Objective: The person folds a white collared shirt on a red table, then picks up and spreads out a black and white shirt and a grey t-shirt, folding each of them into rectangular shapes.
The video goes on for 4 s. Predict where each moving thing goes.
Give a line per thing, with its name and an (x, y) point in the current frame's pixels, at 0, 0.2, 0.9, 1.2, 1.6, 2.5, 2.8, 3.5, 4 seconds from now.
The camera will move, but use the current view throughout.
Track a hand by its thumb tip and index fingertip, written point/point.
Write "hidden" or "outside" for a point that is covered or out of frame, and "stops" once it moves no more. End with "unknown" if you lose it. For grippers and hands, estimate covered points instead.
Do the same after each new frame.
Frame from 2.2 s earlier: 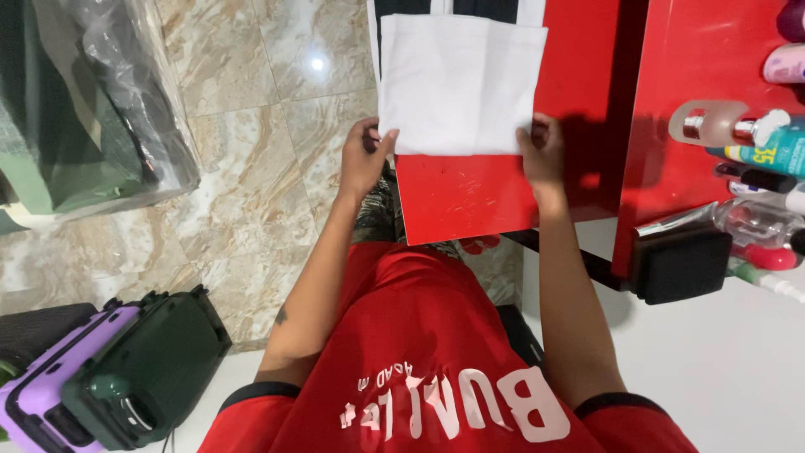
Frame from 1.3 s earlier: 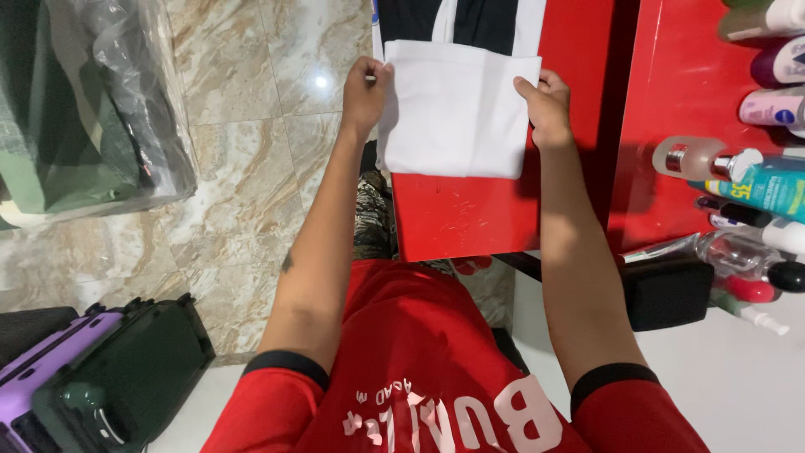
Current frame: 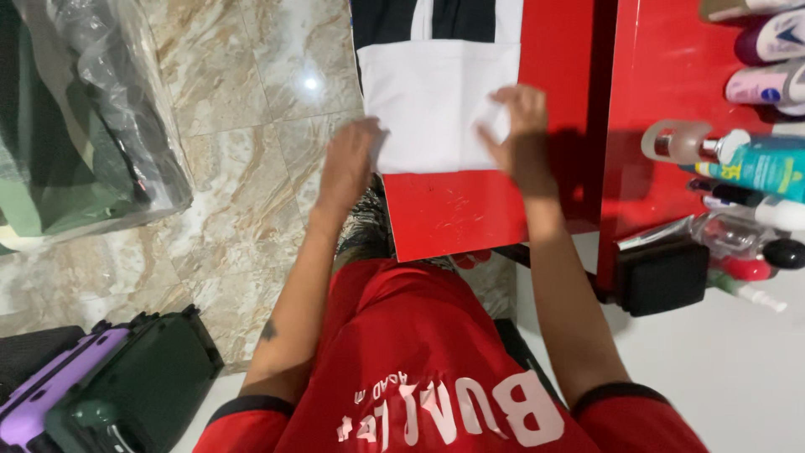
black and white shirt: (439, 86) (439, 86) (442, 158) (451, 195) (447, 117) (447, 110) (424, 93) (429, 79) (463, 83)
left hand: (366, 154)/(383, 124) (379, 192)/(397, 159) (398, 232)/(407, 216) (404, 258)/(406, 230) (388, 86)/(354, 55) (373, 80)/(362, 74) (339, 61)/(327, 54) (371, 107)/(341, 88) (320, 82)/(312, 77)
right hand: (485, 128)/(498, 95) (479, 178)/(469, 137) (493, 215)/(477, 200) (519, 255)/(501, 237) (495, 79)/(497, 42) (523, 61)/(522, 55) (488, 12)/(490, 9) (363, 147)/(381, 80) (500, 82)/(507, 24)

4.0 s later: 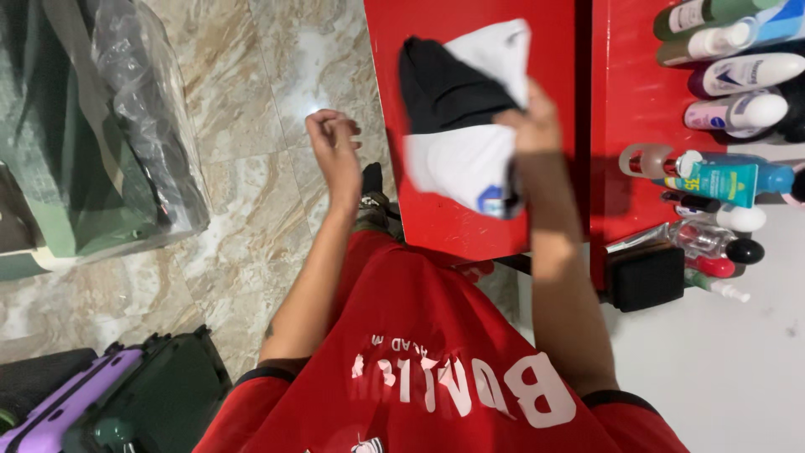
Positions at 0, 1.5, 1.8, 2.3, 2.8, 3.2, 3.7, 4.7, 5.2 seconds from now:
black and white shirt: (465, 120) (208, 258) (10, 277) outside outside outside outside outside hidden
left hand: (348, 121)/(340, 117) (237, 260)/(240, 240) (104, 275)/(105, 252) outside outside outside outside outside outside
right hand: (497, 119)/(500, 74) (314, 175)/(321, 154) (156, 168)/(166, 150) outside outside outside outside outside outside

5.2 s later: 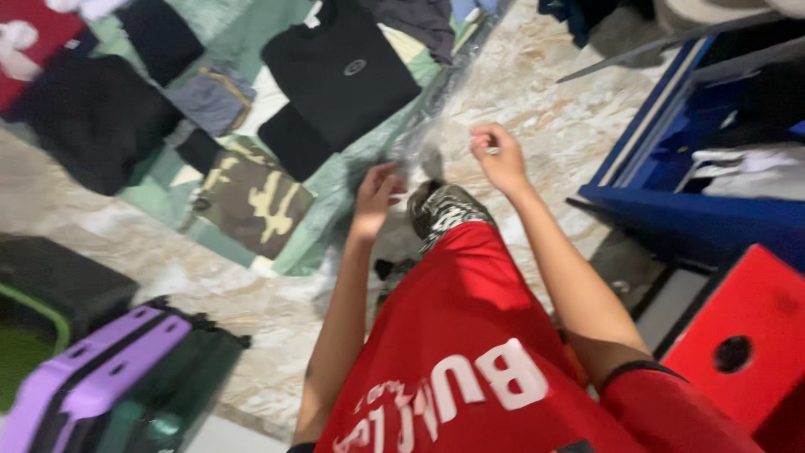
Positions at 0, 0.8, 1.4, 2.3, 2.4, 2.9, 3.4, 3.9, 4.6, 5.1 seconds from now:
grey t-shirt: (415, 20) (408, 25) outside (761, 331) (772, 426) outside outside outside outside outside
left hand: (393, 176)/(396, 165) (442, 83)/(443, 79) (413, 1)/(428, 7) (641, 243)/(707, 171) (631, 302)/(714, 267) (777, 431)/(786, 409) outside (604, 371)/(633, 349) (568, 315)/(583, 308) (755, 257)/(755, 250)
right hand: (474, 142)/(474, 131) (435, 62)/(438, 69) (570, 28)/(535, 42) outside outside outside outside outside outside outside

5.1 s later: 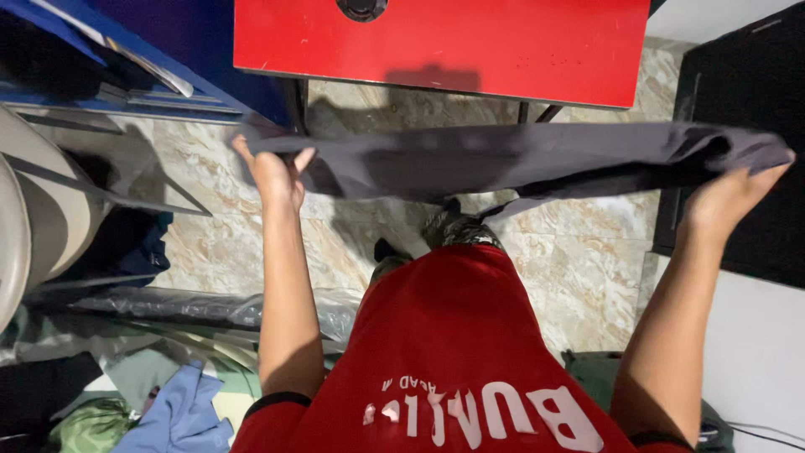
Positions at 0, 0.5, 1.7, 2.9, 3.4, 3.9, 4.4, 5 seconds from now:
grey t-shirt: (503, 161) (461, 93) (429, 32) (450, 22) (447, 58) (438, 6) (438, 28) (450, 29)
left hand: (259, 135)/(251, 123) outside (259, 59)/(219, 39) outside outside outside outside outside
right hand: (743, 148)/(758, 136) (657, 80)/(613, 89) (522, 49)/(552, 21) outside outside (498, 20)/outside (537, 9)/outside (592, 114)/(622, 104)

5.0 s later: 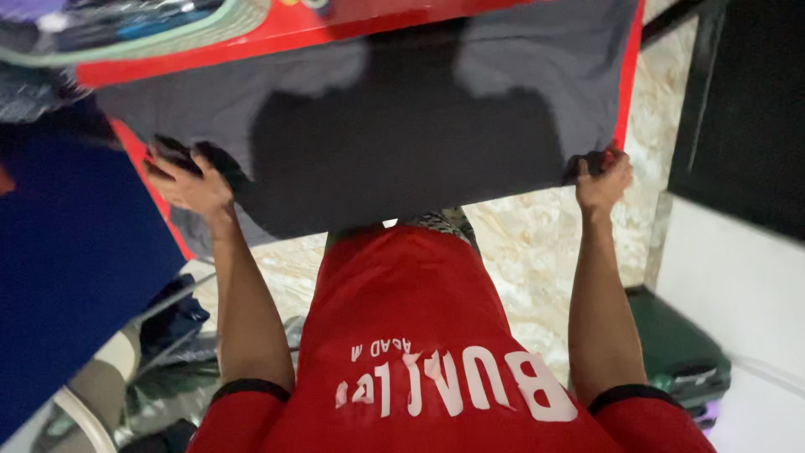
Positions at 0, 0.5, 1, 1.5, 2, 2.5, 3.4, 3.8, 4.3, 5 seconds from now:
grey t-shirt: (396, 126) (380, 120) (377, 115) (353, 130) (391, 132) (401, 129) (416, 166) (411, 203) (403, 215) (393, 137)
left hand: (197, 148)/(147, 147) (210, 230)/(187, 243) (198, 221)/(178, 228) (213, 207)/(186, 196) (348, 46)/(326, 22) (293, 86)/(282, 72) (285, 252)/(284, 240) (265, 294)/(266, 282) (253, 310)/(226, 295) (169, 178)/(159, 160)
right hand: (579, 163)/(614, 148) (525, 122)/(562, 76) (314, 212)/(274, 186) (346, 152)/(327, 126) (489, 45)/(533, 5) (540, 28)/outside (571, 182)/(549, 167) (594, 218)/(585, 216) (612, 225)/(634, 220) (668, 94)/(665, 83)

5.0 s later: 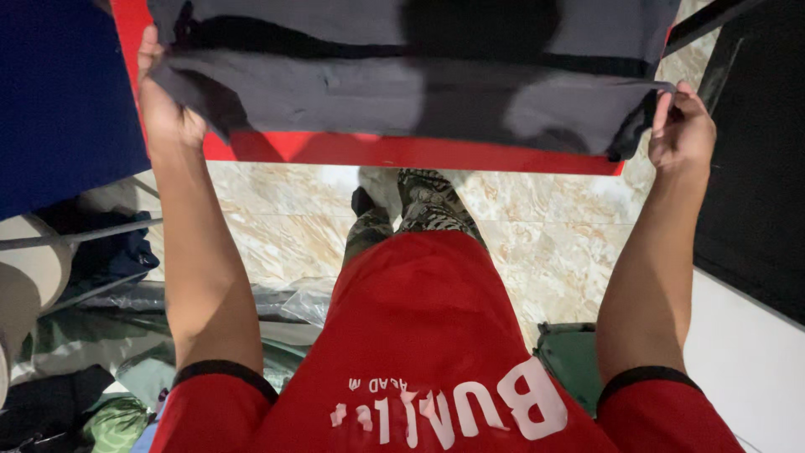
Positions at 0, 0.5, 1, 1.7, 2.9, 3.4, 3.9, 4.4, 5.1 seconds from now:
grey t-shirt: (409, 69) (419, 55) (425, 69) (445, 62) (444, 55) (432, 47) (432, 47) (403, 51) (392, 35)
left hand: (156, 44)/(149, 23) (337, 111)/(339, 97) (542, 153)/(555, 140) (541, 154)/(554, 147) (537, 158)/(550, 136) (509, 147)/(528, 134) (248, 106)/(240, 97) outside (223, 51)/outside
right hand: (682, 94)/(681, 83) (610, 146)/(648, 125) (606, 162)/(626, 155) (625, 160)/(633, 154) (631, 112)/(651, 105) (613, 113)/(620, 100) (353, 109)/(344, 91) (324, 68)/(329, 55) (322, 84)/(316, 58)

